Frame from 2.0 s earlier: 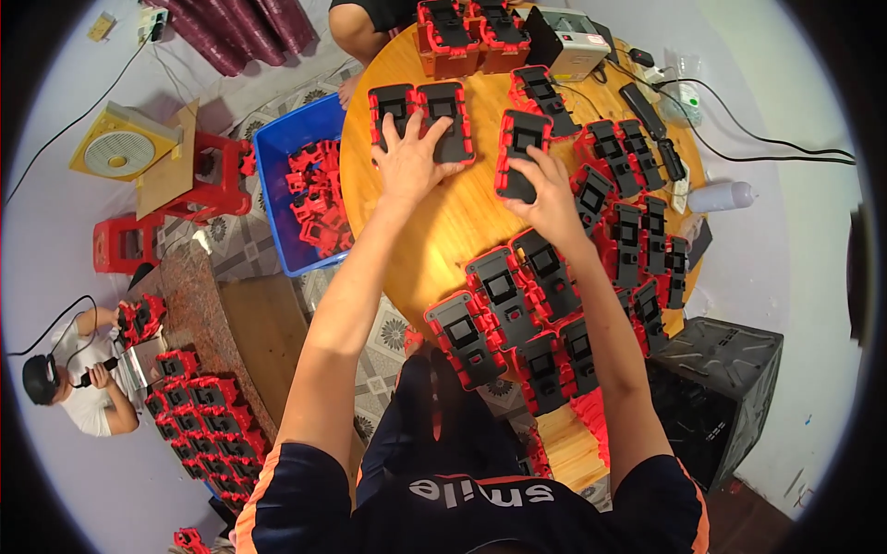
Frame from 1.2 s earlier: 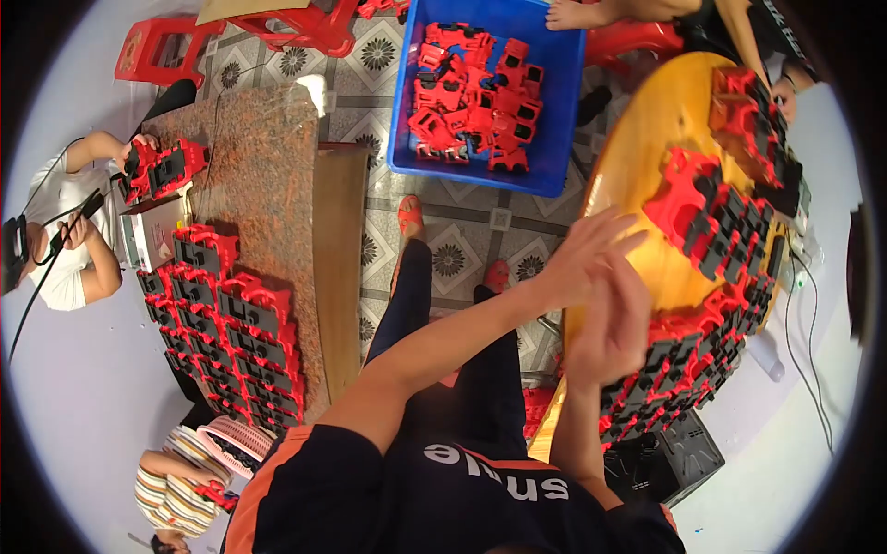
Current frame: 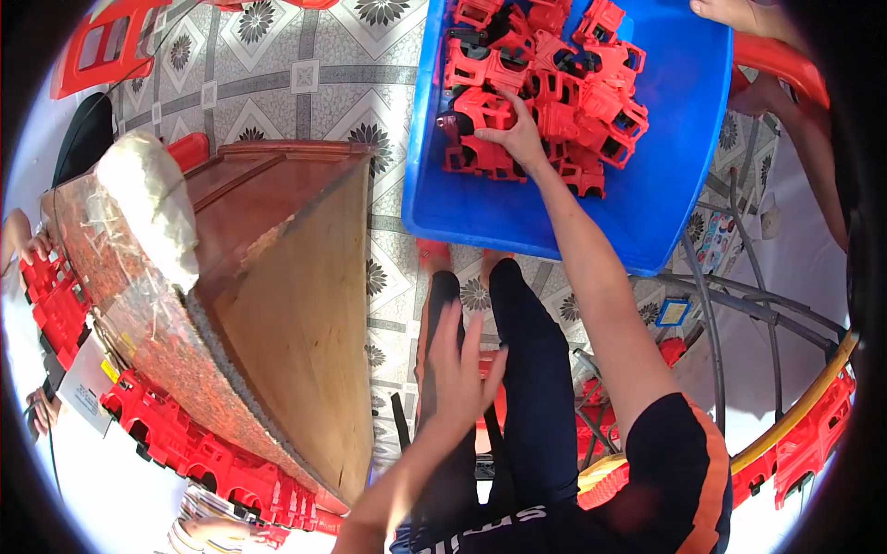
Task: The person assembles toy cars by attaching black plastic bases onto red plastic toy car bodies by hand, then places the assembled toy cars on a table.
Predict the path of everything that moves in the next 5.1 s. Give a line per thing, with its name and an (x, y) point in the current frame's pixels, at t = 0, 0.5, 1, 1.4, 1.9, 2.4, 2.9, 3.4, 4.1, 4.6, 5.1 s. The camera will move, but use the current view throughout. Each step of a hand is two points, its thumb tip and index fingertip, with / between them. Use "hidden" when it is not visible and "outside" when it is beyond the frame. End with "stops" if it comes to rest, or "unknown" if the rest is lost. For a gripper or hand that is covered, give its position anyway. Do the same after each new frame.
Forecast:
red and black toy car: (478, 114) (525, 118) hidden hidden (811, 447) (805, 471) hidden hidden hidden hidden hidden
red and black toy car: (646, 531) (646, 531) (646, 531) (646, 531) (646, 531) (646, 531) (646, 531) (651, 521) (708, 531) (720, 520) (720, 520)
red and black toy car: (697, 532) (697, 532) (697, 532) (697, 532) (697, 532) (697, 532) (697, 532) (694, 511) (738, 506) (742, 500) (742, 500)
red and black toy car: (715, 503) (715, 503) (715, 503) (715, 503) (715, 503) (715, 503) (715, 503) (725, 490) (754, 481) stops
left hand: (499, 352)/(475, 311) (573, 181)/(511, 131) outside (805, 473)/(834, 384) (808, 429)/(826, 340) (799, 446)/(819, 385) (775, 481)/(792, 425) (651, 517)/(658, 487) (690, 515)/(709, 519) (699, 513)/(709, 525) (682, 517)/(713, 510)
right hand: (475, 134)/(501, 89) (557, 131)/(545, 97) (719, 531)/(716, 498) unknown

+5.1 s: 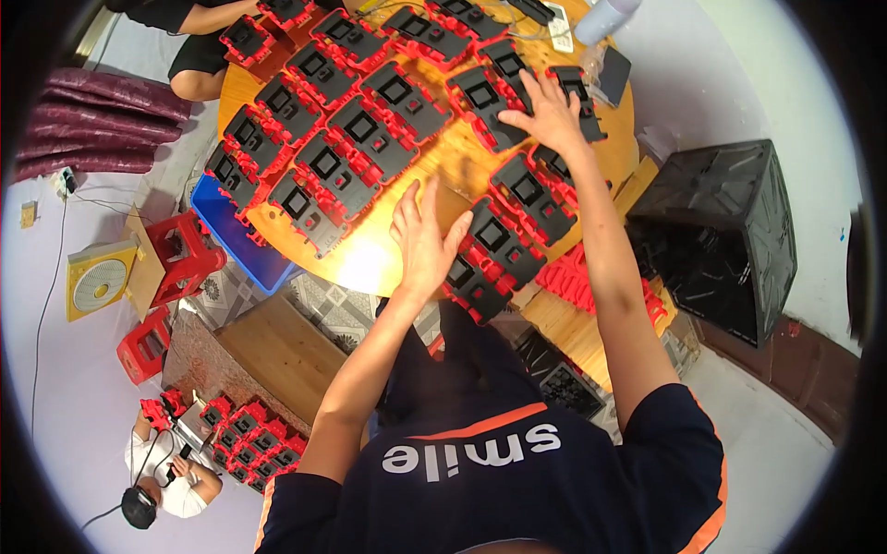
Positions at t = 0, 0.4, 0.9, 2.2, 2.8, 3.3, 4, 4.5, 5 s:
red and black toy car: (471, 287) (463, 278) (408, 249) (391, 241) (404, 252) (401, 243) stops
red and black toy car: (502, 242) (500, 241) (449, 217) stops
red and black toy car: (534, 197) (533, 197) (487, 180) stops
red and black toy car: (579, 102) (579, 102) (579, 102) (590, 155) (570, 139) hidden hidden hidden hidden
red toy car body: hidden hidden hidden hidden hidden (648, 318) (648, 318) (648, 318) (651, 336)
left hand: (468, 222)/(435, 180) (470, 279)/(449, 275) (411, 272)/(383, 281) (504, 267)/(537, 236) (433, 280)/(372, 277) (448, 341)/(417, 320) (468, 310)/(469, 288) (517, 337)/(527, 335) (630, 327)/(645, 319)
right hand: (504, 113)/(527, 72) (545, 238)/(570, 200) (580, 183)/(617, 171) (600, 185)/(610, 148) (585, 163)/(600, 170) (573, 314)/(580, 303) (476, 321)/(474, 302) (562, 342)/(577, 344) (646, 340)/(647, 336)

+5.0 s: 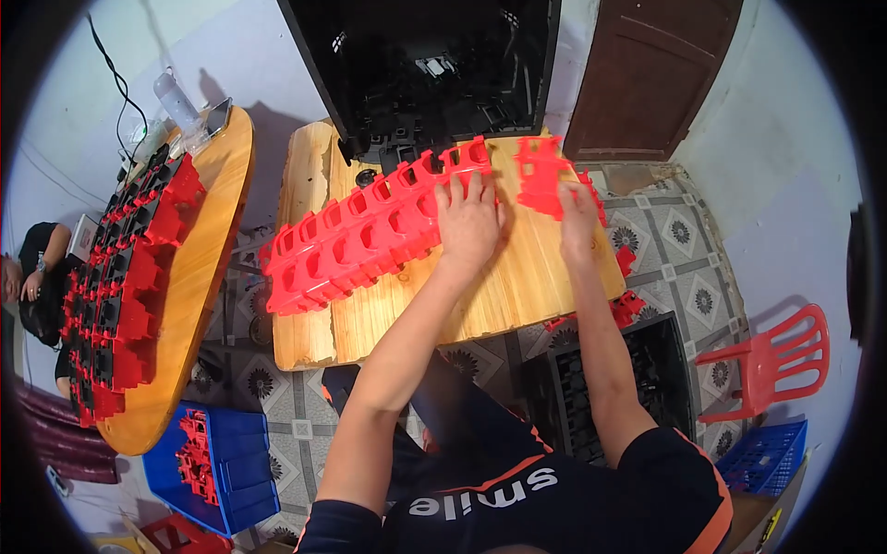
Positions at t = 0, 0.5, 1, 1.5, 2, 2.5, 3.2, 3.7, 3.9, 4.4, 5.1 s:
red toy car body: (543, 176) (432, 270) (364, 407) (387, 416) (374, 380) (377, 401) (334, 398) (235, 204) (237, 129) hidden hidden
black toy car base: hidden (464, 119) (519, 184) (485, 253) (443, 278) (375, 369) (337, 394) (226, 186) (224, 113) hidden hidden
red toy car body: (471, 173) (471, 173) (471, 173) (471, 173) (471, 173) (471, 173) (471, 173) (471, 173) (471, 173) (471, 173) (490, 184)
left hand: (499, 206)/(488, 171) (425, 280)/(403, 243) (312, 422)/(337, 376) (347, 428)/(338, 391) (363, 397)/(319, 365) (372, 399)/(318, 366) (292, 401)/(289, 372) (270, 398)/(220, 390) (331, 411)/(285, 409) (356, 423)/(320, 411) (481, 232)/(462, 192)
right hand: (550, 187)/(547, 186) (494, 122)/(475, 101) (535, 204)/(555, 189) (516, 251)/(508, 234) (468, 297)/(473, 275) (399, 388)/(420, 370) (356, 398)/(333, 334) (267, 184)/(270, 167) (242, 100)/(254, 103) (209, 112)/(216, 131) (484, 207)/(497, 181)

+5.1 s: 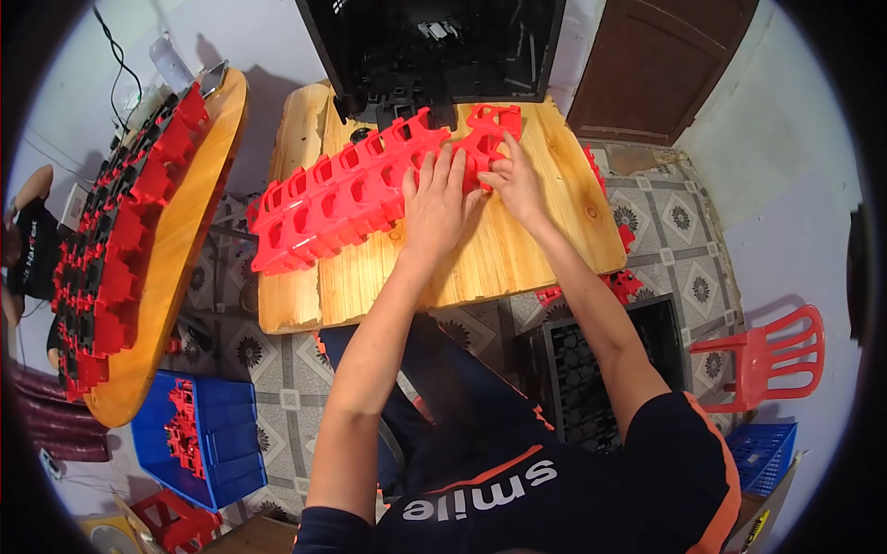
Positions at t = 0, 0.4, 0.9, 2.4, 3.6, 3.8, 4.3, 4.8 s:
red toy car body: (488, 141) (444, 174) (376, 327) (329, 368) (109, 410) (105, 391) (105, 377) hidden
black toy car base: hidden hidden (468, 87) (374, 345) (90, 396) (89, 381) (90, 365) hidden
left hand: (476, 191)/(458, 149) (448, 182)/(389, 163) (313, 332)/(353, 300) (310, 366)/(287, 339) (90, 400)/(102, 395) (85, 374)/(93, 369) (88, 379)/(88, 377) (141, 354)/(120, 353)
right hand: (481, 167)/(495, 143) (508, 197)/(497, 195) (482, 73)/(487, 65) (315, 361)/(303, 328) (294, 405)/(276, 377) (337, 398)/(320, 374) (390, 379)/(376, 357) (459, 194)/(482, 165)

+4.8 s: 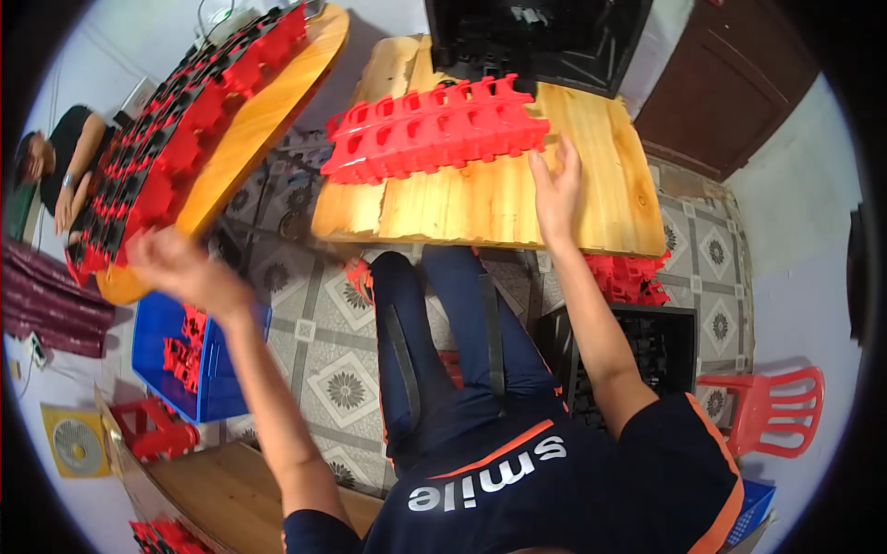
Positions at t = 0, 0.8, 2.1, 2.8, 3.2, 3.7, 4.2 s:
red toy car body: (524, 118) (590, 134) (435, 257) (419, 260) (437, 247) (418, 263) (359, 267)
black toy car base: hidden hidden (585, 149) (553, 150) (484, 223) (437, 245) (368, 261)
left hand: (194, 213)/(169, 211) (515, 159)/(523, 130) (377, 260)/(413, 234) (397, 271)/(373, 236) (437, 262)/(384, 229) (435, 263)/(378, 230) (348, 254)/(323, 242)
right hand: (537, 154)/(561, 136) (600, 148)/(602, 145) (613, 157)/(606, 139) (559, 140)/(550, 131) (504, 241)/(516, 231) (455, 277)/(471, 260) (419, 261)/(410, 200)

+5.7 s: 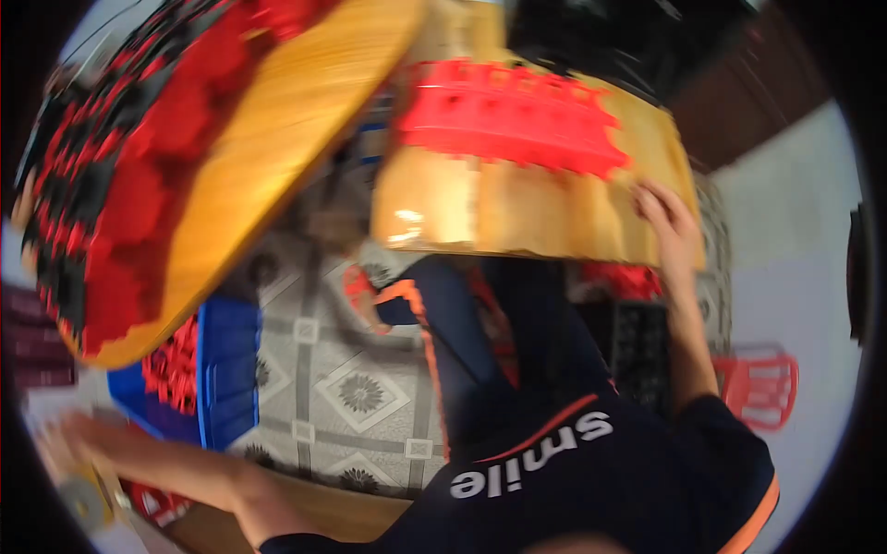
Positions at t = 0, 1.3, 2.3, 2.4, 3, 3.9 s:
red toy car body: (603, 132) (552, 216) (558, 271) (566, 279) (509, 316) outside
black toy car base: hidden (599, 92) (591, 264) (601, 271) (546, 317) outside
left hand: (79, 414)/(72, 385) (513, 229)/(533, 194) (608, 276)/(500, 218) (605, 278)/(499, 222) (537, 342)/(424, 330) outside
right hand: (647, 197)/(640, 183) (600, 80)/(600, 72) (621, 246)/(610, 212) (625, 237)/(601, 209) (573, 297)/(498, 229) (424, 417)/(376, 380)

